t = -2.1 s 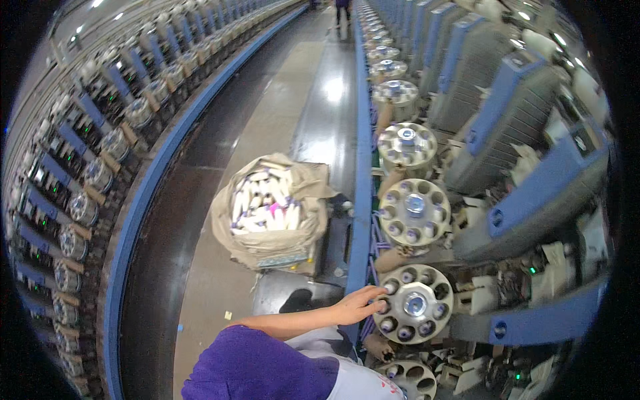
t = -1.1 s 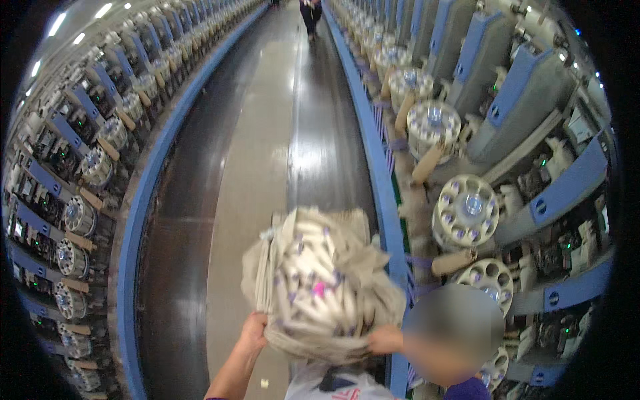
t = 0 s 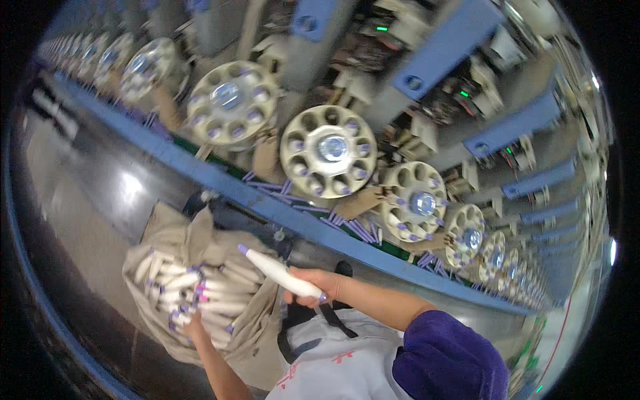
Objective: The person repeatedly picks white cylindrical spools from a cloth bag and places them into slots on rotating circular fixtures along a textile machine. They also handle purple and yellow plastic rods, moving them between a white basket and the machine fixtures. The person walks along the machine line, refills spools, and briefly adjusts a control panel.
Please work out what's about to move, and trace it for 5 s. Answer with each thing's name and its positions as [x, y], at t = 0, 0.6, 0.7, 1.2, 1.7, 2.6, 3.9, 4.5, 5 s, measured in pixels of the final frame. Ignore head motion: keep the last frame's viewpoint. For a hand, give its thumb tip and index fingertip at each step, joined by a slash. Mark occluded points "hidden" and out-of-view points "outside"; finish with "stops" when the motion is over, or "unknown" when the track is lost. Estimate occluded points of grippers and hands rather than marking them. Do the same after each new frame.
white yarn spool with purple tip: [281, 273] [424, 212] [443, 213] [478, 213] hidden hidden hidden hidden hidden
white yarn spool with purple tip: [186, 318] [410, 223] [432, 221] [470, 220] [487, 242] hidden hidden hidden hidden
partly wound purple spool: hidden hidden hidden hidden hidden [385, 223] [405, 239] [418, 170] hidden
white yarn spool with purple tip: hidden hidden hidden hidden hidden hidden [396, 262] [407, 187] [315, 172]
left hand: [195, 310]/[187, 309] [418, 194]/[407, 183] [441, 195]/[431, 187] [478, 204]/[472, 200] [481, 245]/[484, 221] [205, 322]/[202, 321] [386, 232]/[380, 229] [408, 160]/[398, 158] [254, 129]/[278, 131]
right hand: [294, 270]/[279, 283] [467, 257]/[464, 257] [476, 258]/[477, 255] [477, 244]/[477, 244] [475, 244]/[475, 240] [384, 234]/[389, 232] [468, 219]/[469, 224] [429, 191]/[429, 190] [360, 199]/[347, 201]

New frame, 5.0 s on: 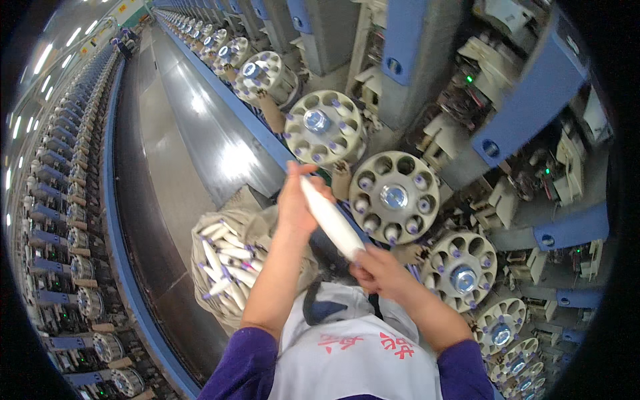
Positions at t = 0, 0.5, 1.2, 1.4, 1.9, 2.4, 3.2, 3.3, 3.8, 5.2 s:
cart with cloth bag of spools: [238, 265] [238, 265] [238, 265] [238, 265] [198, 186] [199, 183] [176, 149] stops
white yarn spool with purple tip: [332, 220] [263, 169] hidden hidden hidden hidden hidden hidden hidden hidden
bunch of three white yarn spools: hidden hidden hidden hidden hidden [177, 192] [185, 130] [196, 134] [225, 83] [231, 108]
left hand: [289, 166]/[313, 172] [258, 120]/[272, 129] [377, 159]/[379, 157] [377, 180]/[380, 173] [206, 220]/[212, 224] [182, 188]/[185, 195] [171, 140]/[170, 121] [185, 141]/[192, 129] [218, 67]/[229, 68] [238, 98]/[241, 97]
right hand: [366, 260]/[359, 256] [275, 210]/[278, 202] [396, 176]/[401, 177] [404, 214]/[405, 207] [368, 192]/[377, 183] [213, 181]/[219, 181] [201, 119]/[197, 127] [211, 119]/[215, 126] [310, 157]/[310, 163] [327, 130]/[336, 131]

